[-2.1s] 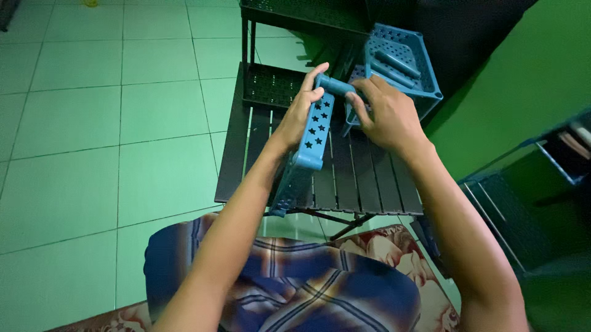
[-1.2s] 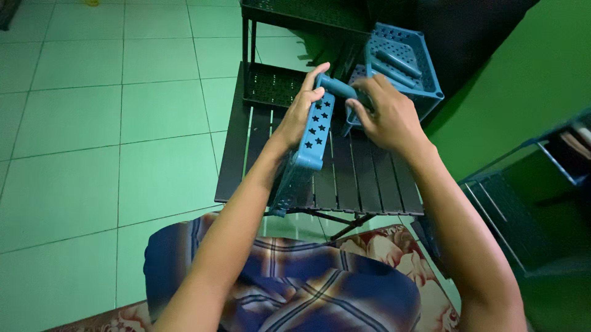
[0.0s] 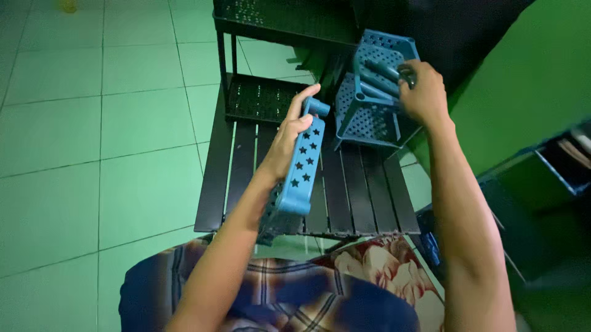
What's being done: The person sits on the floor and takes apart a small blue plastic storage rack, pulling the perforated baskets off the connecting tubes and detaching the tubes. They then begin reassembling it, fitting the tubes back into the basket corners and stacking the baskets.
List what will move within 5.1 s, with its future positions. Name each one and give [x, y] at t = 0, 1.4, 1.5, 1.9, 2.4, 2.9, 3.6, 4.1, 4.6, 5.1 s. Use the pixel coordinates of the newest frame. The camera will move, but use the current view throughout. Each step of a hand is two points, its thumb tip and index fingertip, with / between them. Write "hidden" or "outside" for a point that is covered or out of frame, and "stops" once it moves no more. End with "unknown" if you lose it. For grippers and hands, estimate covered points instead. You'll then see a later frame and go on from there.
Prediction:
blue perforated plastic basket: [295, 171] [289, 187] [287, 185] [292, 180] [278, 172] [267, 168] [263, 174] stops
blue perforated basket with legs: [386, 66] [386, 66] [386, 66] [386, 66] [386, 66] [386, 66] [386, 66] [401, 99] [390, 102] [390, 102]
blue perforated plastic basket: [368, 120] [368, 120] [368, 120] [368, 120] [368, 120] [368, 120] [368, 120] [372, 146] [366, 155] [366, 155]
blue plastic tube: [387, 72] [390, 74] [390, 74] [390, 74] [390, 74] [390, 74] [390, 74] [405, 100] [394, 103] [396, 103]
left hand: [305, 120]/[318, 89] [375, 161]/[371, 117] [368, 158]/[362, 117] [277, 154]/[266, 129] [225, 165]/[228, 138] [214, 159]/[221, 134] [360, 125]/[341, 100] [360, 122]/[356, 113] [349, 132]/[346, 126] [349, 130]/[343, 117]
right hand: [400, 79]/[400, 63] [349, 210]/[352, 183] [351, 210]/[350, 187] [339, 203]/[336, 187] [322, 194]/[321, 175] [304, 181]/[307, 168] [406, 122]/[437, 111] [416, 149]/[415, 143] [409, 156]/[413, 145] [409, 157]/[419, 144]

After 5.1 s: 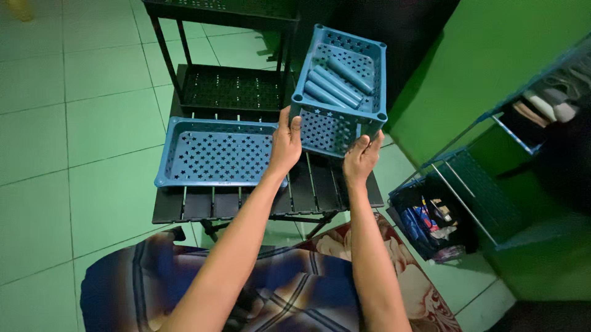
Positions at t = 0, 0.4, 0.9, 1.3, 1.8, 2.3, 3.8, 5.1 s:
blue perforated basket with legs: [342, 74] [341, 74] [341, 74] [340, 75] [340, 75] [340, 73] [361, 98] [380, 110]
blue perforated plastic basket: [328, 131] [324, 130] [326, 132] [324, 132] [324, 130] [324, 131] [337, 147] [354, 160]
blue plastic tube: [350, 76] [349, 76] [350, 76] [349, 76] [350, 75] [350, 75] [369, 101] hidden
left hand: [302, 104]/[298, 93] [298, 100]/[302, 101] [300, 99]/[300, 86] [300, 97]/[302, 99] [297, 107]/[301, 91] [299, 104]/[300, 94] [301, 101]/[275, 89] [308, 116]/[307, 101]
right hand: [366, 127]/[376, 114] [365, 128]/[370, 116] [366, 128]/[372, 119] [365, 129]/[372, 120] [363, 128]/[361, 124] [364, 128]/[365, 127] [334, 160]/[341, 153] [422, 177]/[426, 164]

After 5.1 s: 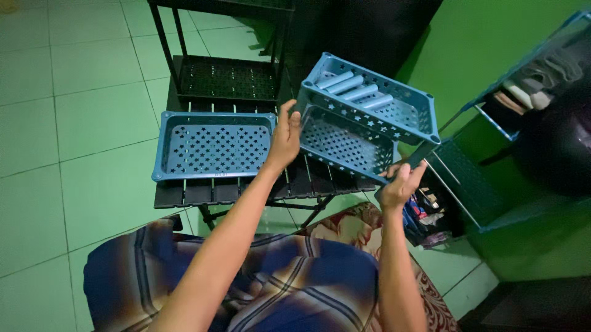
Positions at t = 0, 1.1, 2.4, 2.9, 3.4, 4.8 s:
blue perforated basket with legs: [369, 98] [356, 81] [341, 75] [342, 75] [342, 73] [375, 82]
blue perforated plastic basket: [346, 146] [333, 130] [325, 133] [322, 134] [322, 133] [344, 135]
left hand: [302, 102]/[301, 89] [316, 134]/[314, 121] [304, 118]/[298, 103] [310, 75]/[319, 71] [311, 74]/[323, 58] [312, 128]/[289, 111]
right hand: [409, 161]/[413, 149] [317, 162]/[327, 145] [365, 133]/[362, 130] [368, 131]/[367, 119] [360, 137]/[356, 129] [365, 155]/[354, 157]

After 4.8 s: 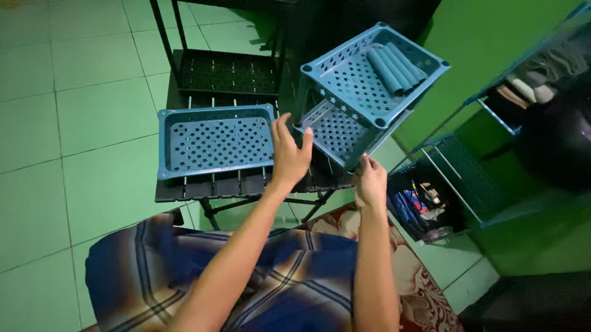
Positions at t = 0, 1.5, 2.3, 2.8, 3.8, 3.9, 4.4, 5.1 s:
blue perforated basket with legs: [375, 76] [358, 84] [362, 89] [362, 88] [365, 88] [366, 88] [365, 90] [371, 79]
blue perforated plastic basket: [344, 129] [338, 132] [337, 133] [339, 133] [338, 130] [338, 130] [334, 132] [330, 129]
left hand: [312, 122]/[289, 105] [294, 115]/[288, 100] [300, 111]/[292, 100] [304, 85]/[299, 73] [302, 96]/[292, 76] [304, 96]/[293, 77] [314, 63]/[324, 78] [308, 49]/[323, 51]
right hand: [365, 149]/[354, 151] [294, 121]/[301, 120] [397, 152]/[397, 142] [397, 148]/[406, 139] [398, 150]/[403, 138] [398, 151]/[403, 136] [398, 148]/[405, 135] [368, 153]/[395, 142]

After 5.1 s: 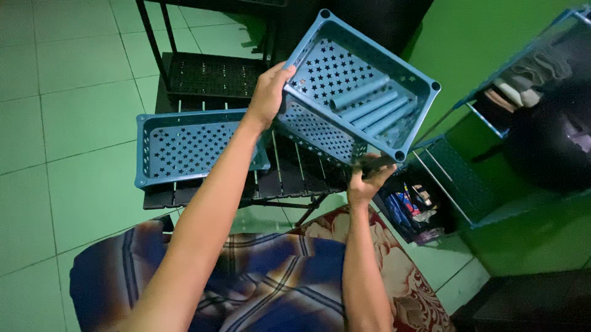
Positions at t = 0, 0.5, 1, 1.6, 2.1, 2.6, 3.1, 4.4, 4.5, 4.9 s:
blue perforated plastic basket: [197, 148] [197, 148] [197, 148] [197, 148] [197, 148] [197, 148] [197, 148] [123, 171] [98, 171] [98, 171]
blue perforated basket with legs: [360, 85] [348, 68] [327, 49] [232, 79] [188, 86] [191, 88] [218, 87] [111, 90] [59, 76] outside
blue perforated plastic basket: [320, 134] [318, 128] [312, 126] [337, 115] [311, 82] [302, 68] [134, 13] stops
left hand: [297, 56]/[313, 57] [281, 44]/[294, 47] [238, 43]/[253, 48] [135, 96]/[151, 94] [90, 113]/[108, 110] [100, 115]/[116, 109] [131, 99]/[148, 94] outside/[17, 145] outside outside
right hand: [359, 157]/[385, 147] [356, 160]/[372, 140] [342, 166]/[347, 160] [319, 149]/[327, 147] [293, 102]/[304, 104] [285, 81]/[297, 85] [291, 96]/[279, 109] [223, 120]/[210, 123] [179, 103]/[172, 112] outside

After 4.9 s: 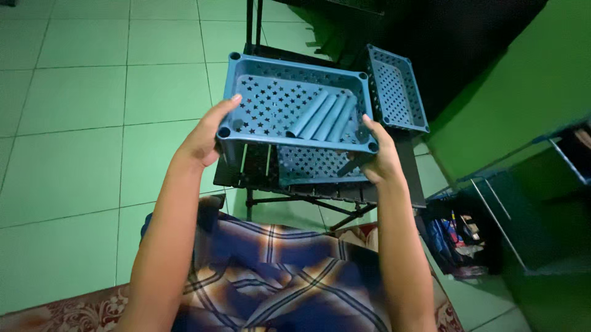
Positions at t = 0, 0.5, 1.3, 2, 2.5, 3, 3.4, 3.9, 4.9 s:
blue perforated plastic basket: [323, 161] [323, 161] [323, 161] [323, 161] [359, 166] [407, 184] [457, 171] [461, 104] [400, 92]
blue perforated basket with legs: [298, 104] [272, 99] [280, 106] [287, 107] [289, 103] [313, 105] [311, 111] [320, 128] [320, 139]
left hand: [231, 95]/[248, 100] [209, 100]/[222, 101] [222, 111]/[232, 110] [229, 117]/[238, 115] [230, 114]/[241, 112] [246, 115]/[259, 116] [251, 115]/[262, 116] [266, 123]/[279, 125] [265, 135]/[278, 138]
right hand: [368, 115]/[356, 121] [382, 142]/[401, 143] [407, 122]/[407, 114] [391, 118]/[394, 106] [401, 164]/[403, 166] [459, 182]/[457, 196] [506, 194]/[496, 209] [473, 137]/[461, 136] [408, 109]/[402, 114]

